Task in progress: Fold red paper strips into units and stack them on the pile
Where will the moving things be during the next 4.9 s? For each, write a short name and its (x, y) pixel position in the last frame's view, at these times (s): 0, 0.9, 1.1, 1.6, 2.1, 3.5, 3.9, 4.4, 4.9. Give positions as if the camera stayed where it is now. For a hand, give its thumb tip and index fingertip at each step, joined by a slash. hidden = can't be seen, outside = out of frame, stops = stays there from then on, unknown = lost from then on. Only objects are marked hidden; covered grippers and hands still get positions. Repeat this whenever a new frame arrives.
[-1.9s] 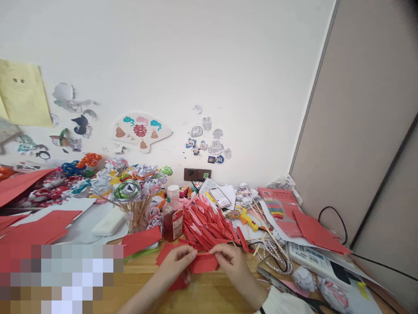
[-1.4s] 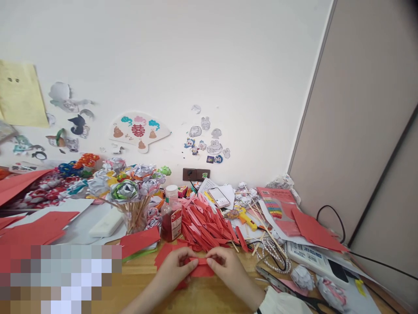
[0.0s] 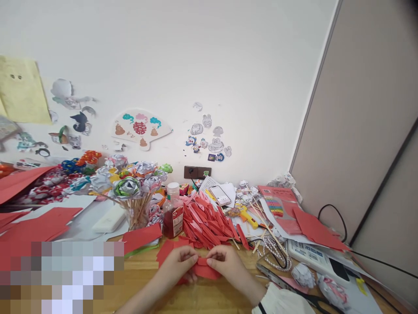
folded red paper strip: (204, 268) (203, 269) (203, 271) (202, 273) (202, 268) (203, 259) (203, 258) (203, 272) (200, 277)
left hand: (204, 254)/(198, 260) (203, 251)/(197, 262) (206, 259)/(199, 265) (206, 258)/(198, 267) (202, 255)/(192, 263) (199, 249)/(193, 261) (200, 248)/(192, 261) (205, 258)/(195, 269) (199, 270)/(193, 279)
right hand: (206, 261)/(205, 260) (206, 260)/(205, 265) (206, 261)/(204, 268) (203, 264)/(203, 270) (209, 258)/(211, 267) (215, 246)/(216, 261) (213, 250)/(212, 258) (205, 261)/(207, 270) (207, 263)/(208, 270)

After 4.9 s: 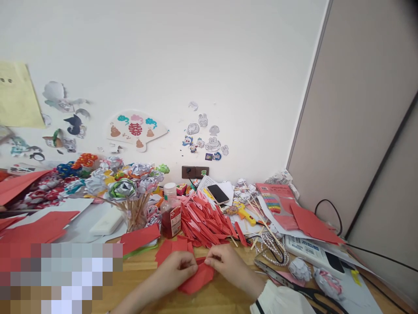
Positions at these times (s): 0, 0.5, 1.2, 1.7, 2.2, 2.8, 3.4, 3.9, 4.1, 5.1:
folded red paper strip: (199, 276) (196, 249) (198, 253) (200, 251) (200, 254) (201, 260) (201, 260) (200, 262) (200, 260) (202, 258)
left hand: (198, 268)/(192, 277) (197, 246)/(189, 251) (199, 250)/(187, 254) (195, 246)/(194, 244) (196, 243)/(194, 251) (200, 251)/(196, 259) (202, 255)/(197, 259) (202, 254)/(195, 261) (201, 252)/(194, 262) (201, 254)/(197, 257)
right hand: (206, 261)/(207, 268) (197, 270)/(199, 270) (205, 255)/(208, 257) (210, 248)/(206, 245) (211, 249)/(207, 250) (213, 252)/(207, 253) (203, 258)/(202, 259) (203, 259)/(202, 261) (205, 256)/(205, 258) (207, 252)/(207, 256)

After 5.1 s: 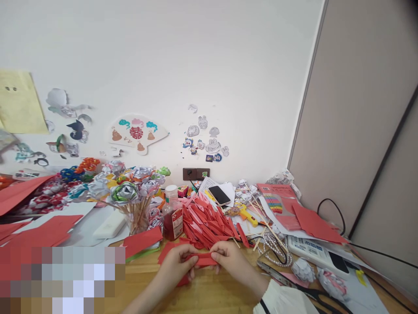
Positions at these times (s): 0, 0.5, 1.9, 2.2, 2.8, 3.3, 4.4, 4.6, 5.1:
left hand: (203, 256)/(199, 259) (202, 257)/(200, 255) (201, 262)/(196, 269) (200, 258)/(193, 263) (197, 257)/(189, 264) (196, 255)/(188, 263) (191, 264)/(189, 253) (186, 264)/(189, 258) (180, 263)/(191, 252)
right hand: (210, 254)/(210, 258) (207, 260)/(204, 256) (207, 264)/(208, 269) (210, 259)/(211, 266) (212, 255)/(215, 265) (214, 254)/(214, 259) (224, 244)/(218, 243) (221, 248)/(216, 247) (220, 249)/(213, 253)

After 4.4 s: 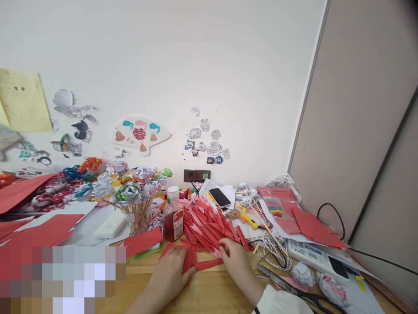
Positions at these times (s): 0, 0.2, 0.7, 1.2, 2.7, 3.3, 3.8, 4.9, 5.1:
red paper rectangle: (184, 259) (184, 259) (185, 258) (194, 258) (200, 268) (200, 272) stops
left hand: (191, 266)/(189, 254) (186, 266)/(189, 260) (180, 264)/(191, 254) (193, 250)/(197, 241) (209, 273)/(208, 271) (208, 267)/(205, 289) (214, 274)/(206, 286) (210, 270)/(206, 285) (210, 269)/(205, 285)
right hand: (224, 247)/(218, 245) (221, 250)/(216, 249) (220, 252)/(213, 255) (210, 260)/(206, 255) (207, 262)/(208, 251) (207, 260)/(211, 261) (207, 262)/(214, 264) (209, 255)/(217, 262) (209, 255)/(215, 263)

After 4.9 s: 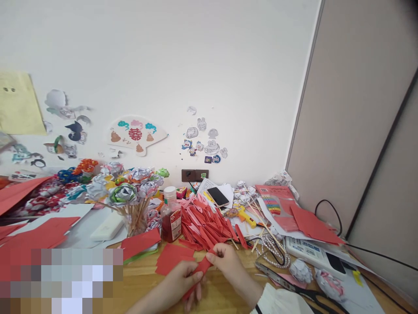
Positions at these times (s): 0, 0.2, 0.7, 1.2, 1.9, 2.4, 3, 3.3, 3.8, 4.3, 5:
red paper rectangle: (199, 273) (198, 274) (202, 263) (202, 259) (196, 274) (195, 274) (195, 274) (194, 274) (193, 285) stops
left hand: (208, 270)/(204, 285) (208, 269)/(204, 285) (206, 276)/(196, 282) (205, 265)/(203, 277) (205, 263)/(204, 274) (207, 262)/(207, 270) (206, 261)/(203, 275) (206, 261)/(202, 275) (204, 264)/(210, 273) (206, 266)/(213, 274) (202, 266)/(205, 276)
right hand: (207, 254)/(215, 261) (207, 255)/(213, 263) (211, 245)/(220, 255) (206, 251)/(210, 261) (207, 253)/(207, 256) (206, 254)/(203, 254) (210, 252)/(199, 260) (206, 260)/(203, 258) (203, 262)/(207, 269) (202, 262)/(207, 269) (203, 259)/(208, 272)

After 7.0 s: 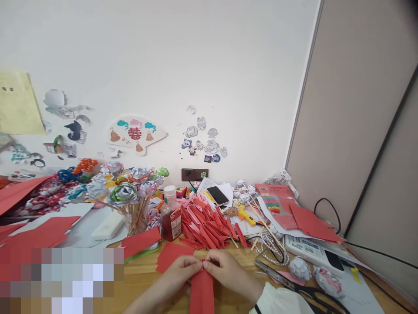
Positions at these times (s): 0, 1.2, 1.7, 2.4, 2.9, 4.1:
red paper rectangle: (202, 289) (213, 288) (213, 287) (213, 289) (211, 288) (200, 272)
right hand: (205, 265)/(208, 272) (210, 264)/(213, 273) (209, 261)/(213, 269) (207, 264)/(212, 272) (207, 262)/(212, 271) (211, 249)/(204, 250)

